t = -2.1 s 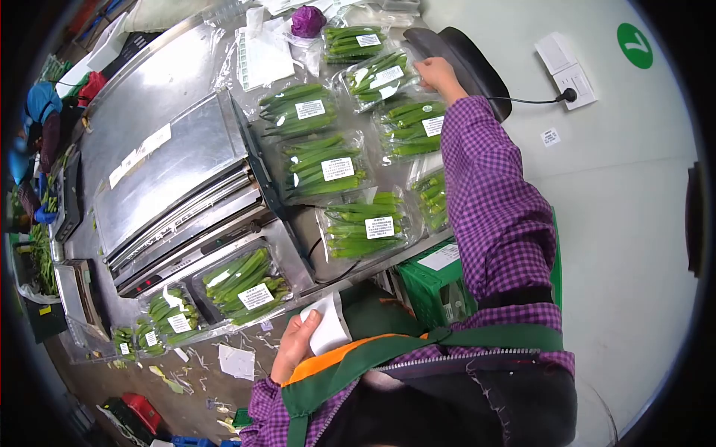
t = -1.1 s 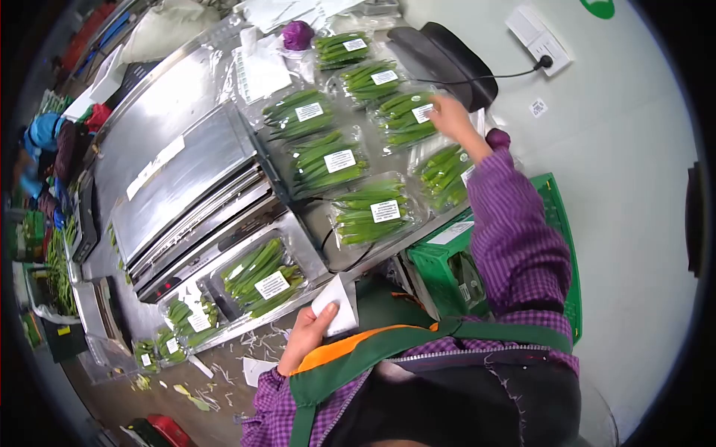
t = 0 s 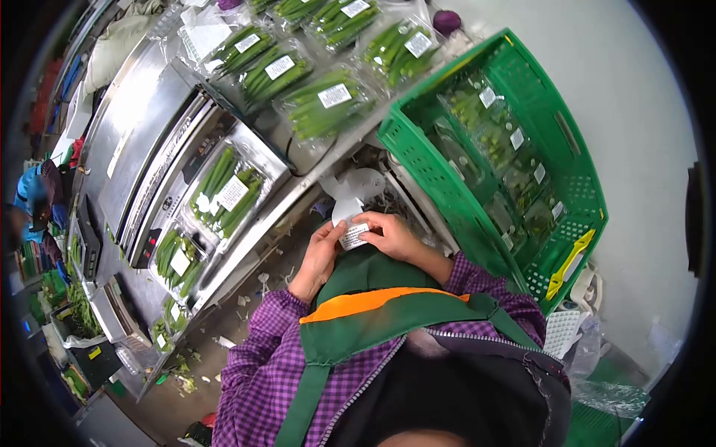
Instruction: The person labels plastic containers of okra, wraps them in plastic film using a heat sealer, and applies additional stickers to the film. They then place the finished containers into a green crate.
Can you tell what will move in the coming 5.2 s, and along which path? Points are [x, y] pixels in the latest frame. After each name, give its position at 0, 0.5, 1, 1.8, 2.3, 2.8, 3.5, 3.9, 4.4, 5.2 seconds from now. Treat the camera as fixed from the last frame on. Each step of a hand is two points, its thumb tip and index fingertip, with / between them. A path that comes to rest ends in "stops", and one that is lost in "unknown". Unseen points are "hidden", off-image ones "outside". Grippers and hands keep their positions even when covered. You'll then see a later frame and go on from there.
white label strip: [350, 221] [370, 239] [377, 211] hidden hidden hidden hidden hidden hidden hidden
sheet of small stickers: [562, 333] [562, 333] [562, 333] [562, 333] [557, 334] [603, 308] [265, 272] [268, 333] [293, 381] [249, 406]
left hand: [343, 223]/[351, 222] [376, 258]/[368, 239] [356, 201]/[357, 201] [394, 210]/[395, 204] [413, 251]/[421, 239] [474, 279]/[476, 269] [240, 318]/[185, 279] [230, 340]/[196, 313] [268, 381]/[258, 368] [225, 399]/[225, 397]
right hand: [362, 236]/[356, 221] [380, 256]/[375, 243] [405, 252]/[408, 237] [448, 331]/[446, 327] [527, 358]/[527, 355] [609, 324]/[611, 318] [346, 275]/[358, 225] [288, 301]/[277, 277] [318, 354]/[309, 345] [254, 380]/[247, 372]

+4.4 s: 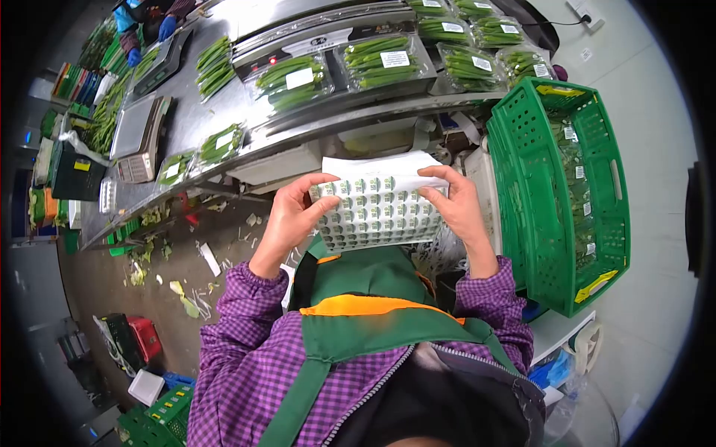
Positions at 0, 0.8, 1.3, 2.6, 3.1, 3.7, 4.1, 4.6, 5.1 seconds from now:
sheet of small stickers: [377, 207] [260, 243] [172, 218] [150, 200] [140, 203] [166, 180] [212, 179] [241, 177] [284, 181]
left hand: [337, 200]/[336, 181] [229, 225]/[230, 223] [170, 203]/[172, 204] [154, 191]/[158, 192] [147, 196]/[150, 198] [177, 161]/[181, 165] [214, 158]/[216, 165] [237, 161]/[241, 168] [267, 163]/[273, 169]
right hand: [422, 191]/[421, 175] [301, 208]/[302, 194] [183, 195]/[183, 190] [176, 149]/[179, 152] [185, 154]/[190, 152] [178, 165]/[177, 162] [277, 59]/[290, 51] [308, 57]/[317, 44] [389, 44]/[393, 48]

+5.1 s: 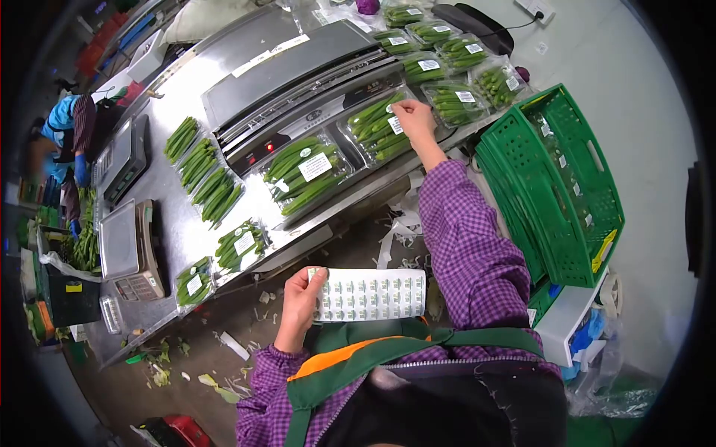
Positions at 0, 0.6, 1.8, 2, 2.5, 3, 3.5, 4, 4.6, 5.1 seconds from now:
sheet of small stickers: [368, 295] [439, 259] [456, 107] [451, 98] [446, 101] [451, 69] [463, 80] [460, 72] stops
left hand: [322, 272]/[328, 274] [394, 225]/[404, 230] [416, 93]/[433, 106] [424, 95]/[430, 98] [428, 102]/[422, 95] [417, 58]/[411, 55] [421, 61]/[413, 56] [429, 69]/[418, 58] [410, 58]/[409, 62] [406, 57]/[405, 63]
right hand: [393, 107]/[395, 109] [416, 224]/[411, 210] [456, 83]/[464, 77] [461, 81]/[469, 74] [419, 57]/[424, 58] [483, 54]/[481, 59] [482, 66]/[481, 62] [487, 65]/[477, 54] [479, 57]/[475, 59] [471, 57]/[467, 56]

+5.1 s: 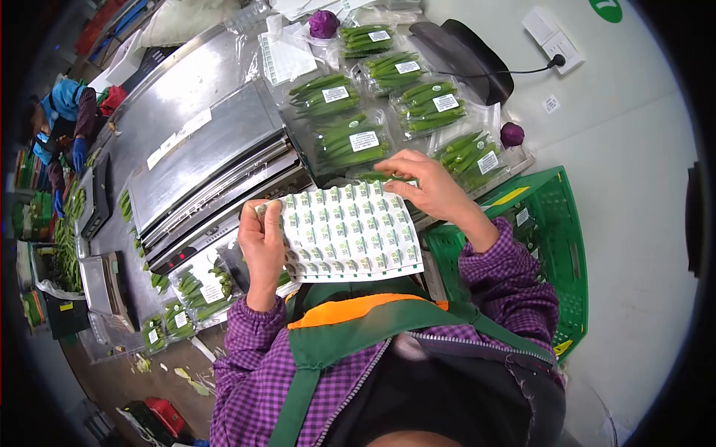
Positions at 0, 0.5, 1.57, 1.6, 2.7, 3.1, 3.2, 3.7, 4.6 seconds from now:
sheet of small stickers: [347, 232] [323, 225] [339, 198] [339, 199] [371, 213] [385, 222] [388, 227] [410, 264] [449, 297]
left hand: [274, 204]/[275, 210] [255, 206]/[258, 213] [273, 184]/[274, 189] [273, 184]/[274, 189] [309, 182]/[310, 189] [325, 187]/[324, 191] [330, 190]/[328, 194] [352, 216]/[350, 219] [408, 240]/[402, 240]
right hand: [387, 186]/[384, 178] [362, 102]/[362, 96] [406, 54]/[410, 55] [408, 54]/[413, 54] [470, 80]/[471, 73] [485, 115]/[487, 103] [468, 134]/[467, 115] [431, 222]/[422, 192] [491, 275]/[490, 270]

